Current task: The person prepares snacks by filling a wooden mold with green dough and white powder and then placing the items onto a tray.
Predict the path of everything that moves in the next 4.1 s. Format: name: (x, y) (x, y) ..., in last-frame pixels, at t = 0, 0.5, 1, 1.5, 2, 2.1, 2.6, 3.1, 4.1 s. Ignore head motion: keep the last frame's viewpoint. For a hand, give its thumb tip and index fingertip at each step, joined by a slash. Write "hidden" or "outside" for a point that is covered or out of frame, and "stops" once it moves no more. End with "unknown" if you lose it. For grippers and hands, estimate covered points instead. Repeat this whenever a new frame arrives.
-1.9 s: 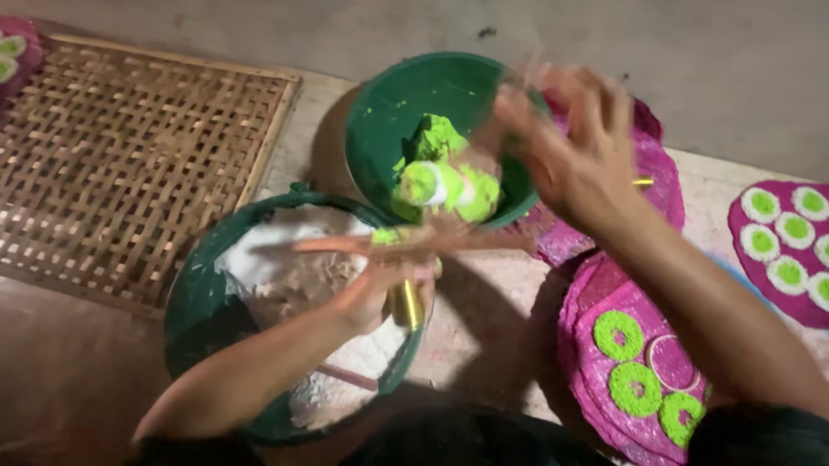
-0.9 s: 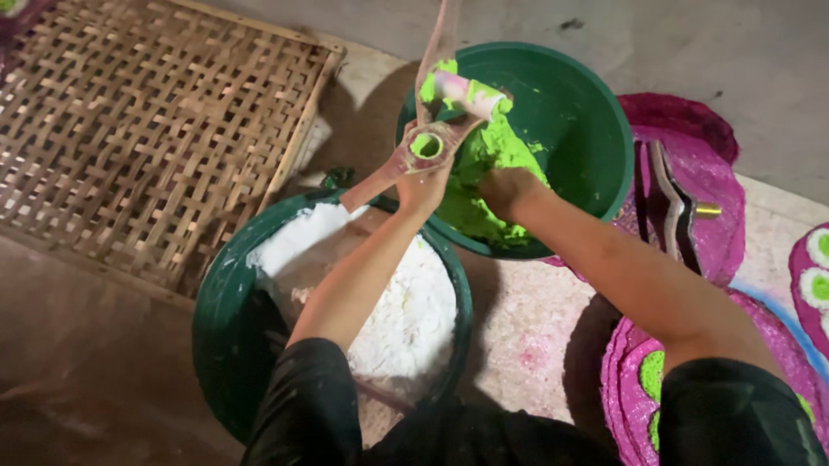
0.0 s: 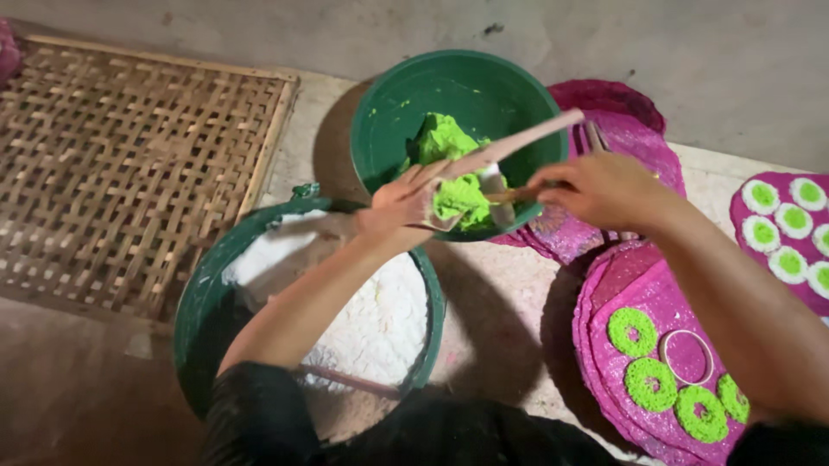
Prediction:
light wooden dough press with brass nozzle: (440, 194) (402, 191) (432, 190) (410, 150) (389, 126) (361, 106) (532, 272) (623, 429) (813, 395)
wooden spatula: (508, 195) (485, 166) (468, 190) (455, 210) (441, 207) (457, 215) (495, 189) stops
left hand: (458, 212)/(442, 170) (423, 197)/(418, 164) (448, 199)/(441, 169) (430, 164)/(421, 130) (391, 120)/(365, 93) (383, 124)/(355, 110) (512, 305)/(531, 271) (623, 453)/(634, 412) (721, 303)/(739, 295)
right hand: (546, 198)/(536, 191) (555, 178)/(546, 168) (479, 208)/(473, 200) (468, 226)/(463, 194) (462, 235)/(448, 204) (476, 239)/(459, 212) (697, 229)/(669, 142) outside outside/(819, 456)

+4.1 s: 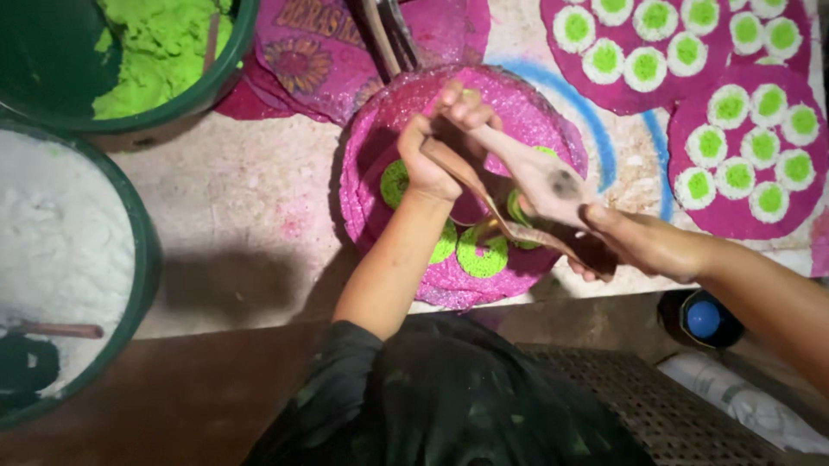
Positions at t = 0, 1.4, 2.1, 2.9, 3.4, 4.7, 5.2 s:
light wooden dough press with brass nozzle: (538, 197) (512, 184) (724, 263) (737, 253) (732, 270) (722, 273) (653, 219)
white plastic ring: (467, 188) (467, 188) (497, 197) (486, 196) (494, 198) (509, 141) (516, 149)
left hand: (429, 118)/(444, 102) (425, 119)/(442, 115) (507, 215)/(509, 199) (136, 39)/(107, 23) (477, 206)/(492, 199) (503, 171)/(508, 101) (535, 126)/(531, 91)
right hand: (591, 206)/(573, 254) (563, 205)/(573, 244) (753, 333)/(679, 280) (749, 337)/(685, 281) (747, 350)/(679, 290) (720, 346)/(663, 290) (673, 275)/(610, 277)

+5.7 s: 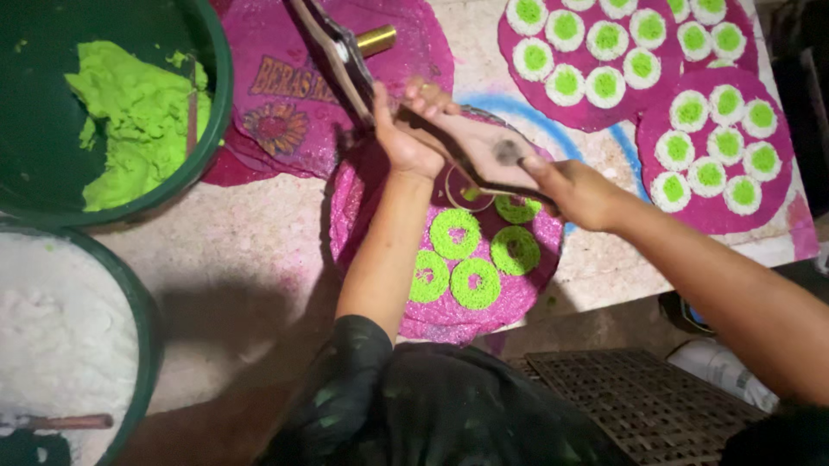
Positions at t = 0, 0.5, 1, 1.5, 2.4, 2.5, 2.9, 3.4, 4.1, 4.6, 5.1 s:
light wooden dough press with brass nozzle: (490, 155) (491, 157) (486, 161) (632, 171) (662, 238) (656, 231) (448, 319) outside outside outside outside
wooden spatula: (192, 119) (192, 119) (192, 119) (192, 119) (192, 119) (192, 119) (192, 119) (192, 119) (192, 119) (116, 38) (129, 156)
white plastic ring: (470, 188) (470, 188) (470, 188) (473, 181) (418, 170) (419, 176) (402, 174) stops
left hand: (373, 84)/(407, 101) (395, 100)/(416, 115) (396, 92)/(412, 113) (486, 207)/(463, 141) (434, 206)/(425, 197) (432, 211)/(425, 203) (471, 358)/(489, 329) outside outside/(17, 231) outside outside
right hand: (530, 159)/(544, 203) (526, 163)/(541, 183) (518, 168)/(530, 192) (669, 222)/(617, 241) (679, 292)/(627, 278) (676, 293)/(622, 275) (513, 371)/(522, 316) outside outside (137, 56)/(140, 32) (137, 162)/(117, 158)

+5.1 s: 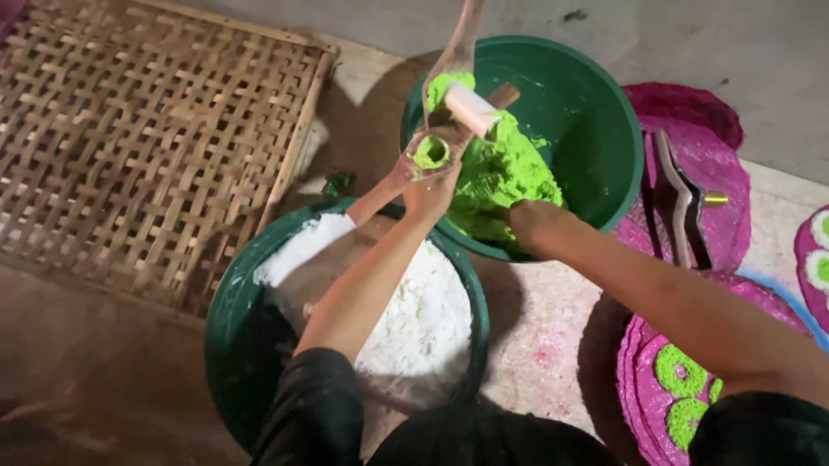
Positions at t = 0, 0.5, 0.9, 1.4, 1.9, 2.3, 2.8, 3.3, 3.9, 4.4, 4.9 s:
light wooden dough press with brass nozzle: (433, 148) (436, 130) (499, 180) (486, 178) (472, 147) (475, 136) (447, 113) (452, 135) (597, 257) outside (810, 455)
wooden spatula: (503, 214) (550, 231) (551, 198) (548, 201) (532, 154) (557, 183) (601, 158) (583, 154) (545, 207) (519, 244) (519, 244)
round pink tray with green dough rings: (700, 375) (700, 375) (700, 375) (700, 375) (700, 375) (700, 375) (700, 375) (700, 375) (700, 375) (700, 375) (692, 392)
left hand: (457, 150)/(451, 132) (452, 134)/(449, 124) (508, 208)/(512, 169) (499, 207)/(495, 168) (485, 164)/(484, 135) (497, 167)/(500, 121) (456, 146)/(473, 122) (453, 168)/(461, 162) (544, 296)/(582, 288) outside/(663, 458) outside/(781, 455)
right hand: (520, 227)/(495, 212) (586, 253)/(573, 231) (585, 215)/(558, 201) (601, 226)/(590, 211) (579, 218)/(573, 182) (565, 224)/(563, 189) (594, 193)/(592, 152) (589, 187)/(588, 149) (764, 238)/(680, 162) outside outside

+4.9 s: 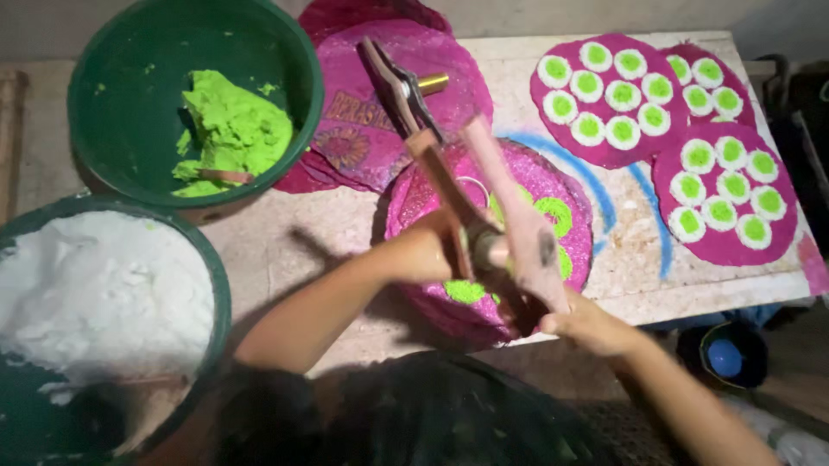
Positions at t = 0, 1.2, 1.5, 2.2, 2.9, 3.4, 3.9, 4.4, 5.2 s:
light wooden dough press with brass nozzle: (505, 239) (469, 230) (461, 200) (455, 188) (532, 212) (616, 232) (619, 235) (450, 186) (420, 160)
white plastic ring: (469, 197) (469, 197) (469, 197) (469, 197) (469, 197) (461, 241) (433, 203) (420, 208) (420, 208)
left hand: (477, 282)/(494, 251) (373, 151)/(420, 144) (377, 159)/(394, 160) (385, 151)/(400, 155) (450, 195)/(456, 173) (458, 267)/(453, 196) (439, 229)/(428, 163) (351, 114)/(385, 131) (334, 124)/(357, 138)
right hand: (544, 321)/(509, 282) (528, 256)/(513, 298) (518, 223)/(529, 262) (499, 215)/(521, 249) (584, 236)/(582, 280) (667, 291)/(601, 278) (667, 291)/(605, 295) (501, 200)/(499, 241) (455, 176)/(474, 193)

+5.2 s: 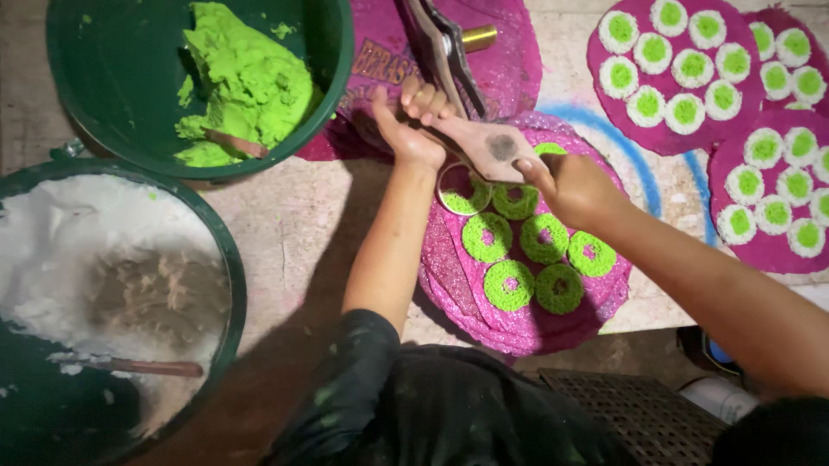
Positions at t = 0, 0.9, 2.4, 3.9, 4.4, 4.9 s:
light wooden dough press with brass nozzle: (490, 149) (640, 185) (377, 115) stops
dark wooden dough press with brass nozzle: (447, 49) (447, 49) (444, 29) (503, 171) (540, 203) (530, 207)
white plastic ring: (464, 189) (470, 185) (341, 281) (337, 292) (337, 292) hidden
left hand: (377, 85)/(404, 106) (465, 214)/(465, 143) (363, 295)/(320, 236) (424, 66)/(432, 84) (482, 121)/(483, 145) (506, 118)/(500, 89)
right hand: (520, 165)/(533, 181) (662, 228)/(614, 247) (447, 80)/(490, 32) (536, 174)/(536, 209) (563, 216)/(562, 218) (550, 203)/(526, 200)

